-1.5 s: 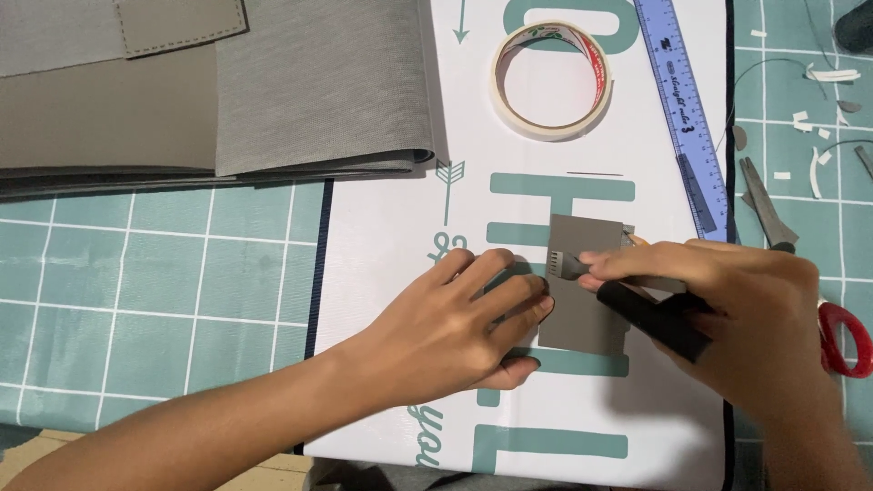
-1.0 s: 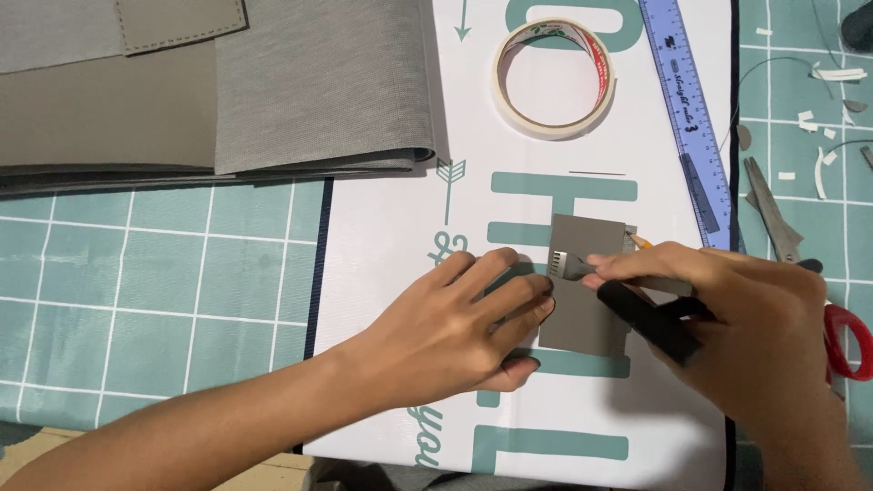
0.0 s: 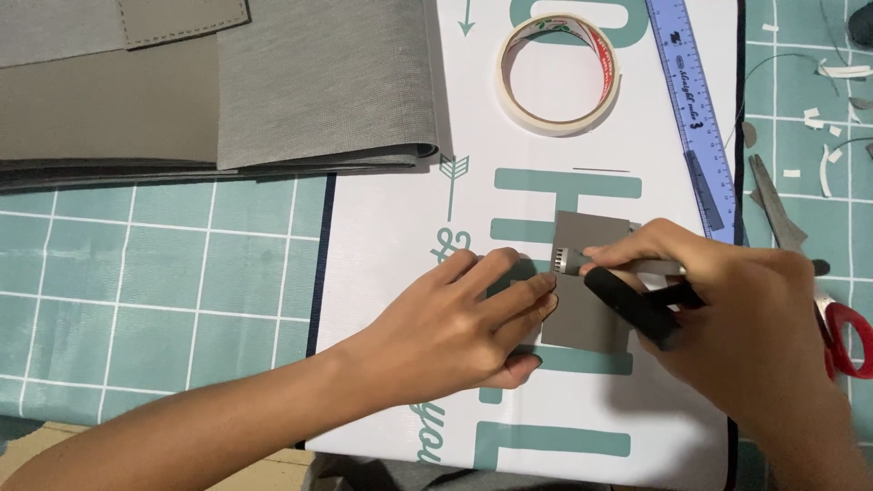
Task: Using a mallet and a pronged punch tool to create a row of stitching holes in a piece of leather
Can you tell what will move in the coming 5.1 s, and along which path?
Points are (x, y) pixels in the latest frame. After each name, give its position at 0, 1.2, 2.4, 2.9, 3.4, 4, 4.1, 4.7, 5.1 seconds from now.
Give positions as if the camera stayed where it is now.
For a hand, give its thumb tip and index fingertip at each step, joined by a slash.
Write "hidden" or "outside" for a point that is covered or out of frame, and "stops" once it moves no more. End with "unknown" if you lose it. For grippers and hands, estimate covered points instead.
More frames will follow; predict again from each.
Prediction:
metal pronged punch: (621, 265) (613, 264) (580, 254) (587, 252) (581, 248) (580, 248) (598, 254) (616, 257) (618, 264)
small black mallet: (648, 303) (648, 303) (718, 279) (682, 219) (673, 243) (670, 229) (724, 234) (673, 234) (735, 229)
left hand: (542, 349)/(544, 297) (538, 350)/(543, 294) (571, 281)/(568, 258) (572, 275)/(576, 256) (573, 275)/(563, 261) (577, 277)/(566, 262) (578, 276)/(569, 260) (629, 277)/(634, 254) (626, 275)/(623, 258)
right hand: (622, 270)/(607, 269) (612, 261)/(603, 269) (638, 323)/(690, 190) (654, 217)/(668, 193) (663, 254)/(677, 246) (684, 246)/(692, 223) (709, 242)/(701, 215) (639, 246)/(667, 226) (712, 249)/(718, 206)

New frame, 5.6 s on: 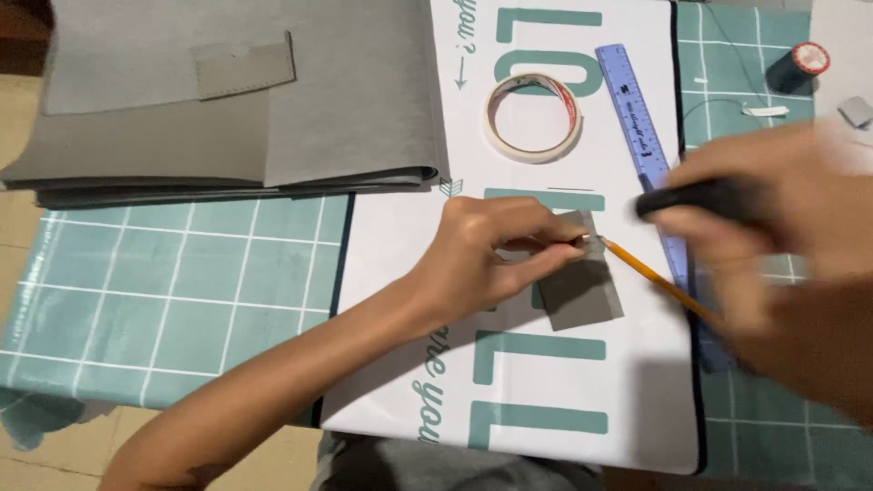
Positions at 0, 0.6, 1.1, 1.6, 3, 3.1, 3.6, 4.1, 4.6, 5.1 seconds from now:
metal pronged punch: (573, 241) (570, 242) (573, 237) (604, 240) (599, 236) stops
small black mallet: (709, 200) (665, 215) (698, 217) stops
left hand: (573, 250)/(573, 242) (566, 257)/(568, 242) (563, 293)/(536, 218) (557, 284)/(531, 223) (553, 350)/(555, 303) stops
right hand: (635, 220)/(633, 223) (667, 235)/(625, 181) (550, 253)/(553, 236) (560, 253)/(565, 243) (552, 250)/(569, 244) (553, 249)/(568, 244) (554, 246)/(567, 239) stops

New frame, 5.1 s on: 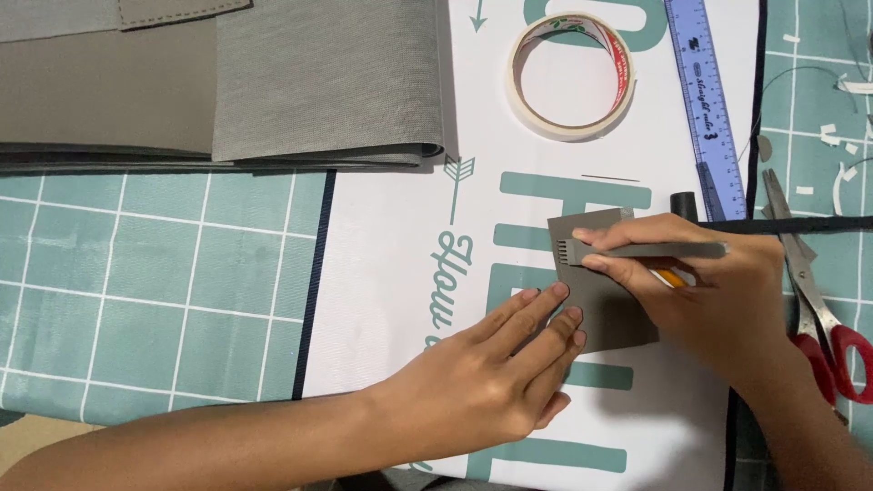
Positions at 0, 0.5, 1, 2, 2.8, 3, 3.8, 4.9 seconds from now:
metal pronged punch: (642, 250) (637, 251) (633, 253) (617, 248) (620, 248) (623, 251) (626, 255) (623, 244)
right hand: (586, 252)/(600, 247) (588, 245)/(594, 250) (587, 248)/(591, 256) (575, 253)/(590, 267) (579, 250)/(584, 263) stops

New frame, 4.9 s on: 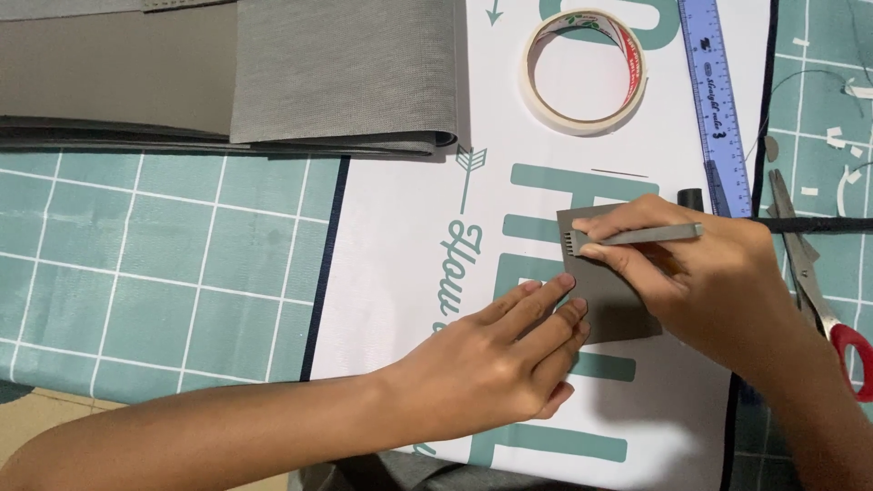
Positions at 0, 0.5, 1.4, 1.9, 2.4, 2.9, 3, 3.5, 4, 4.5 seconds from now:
metal pronged punch: (633, 236) (635, 236) (636, 251) (636, 239) (625, 231) (618, 225) (619, 226) (620, 230) (618, 227) (609, 222)
small black mallet: (771, 225) (771, 225) (771, 225) (771, 225) (771, 225) (771, 225) (771, 225) (730, 223) (775, 213) (661, 323)
left hand: (576, 379)/(580, 325) (537, 261)/(540, 250) (527, 265)/(545, 232) (527, 266)/(546, 231) (541, 249)/(557, 228) (632, 247)/(633, 219) (627, 246)/(620, 226) (620, 248)/(607, 236) (615, 243)/(595, 238) (610, 240)/(585, 235)
right hand: (598, 235)/(592, 250) (592, 238)/(606, 239) (597, 240)/(595, 252) (596, 237)/(599, 247) (586, 240)/(594, 235) (603, 238)/(628, 262) (600, 240)/(614, 259) (721, 231)/(719, 190) (747, 225)/(756, 197) (606, 327)/(595, 272)

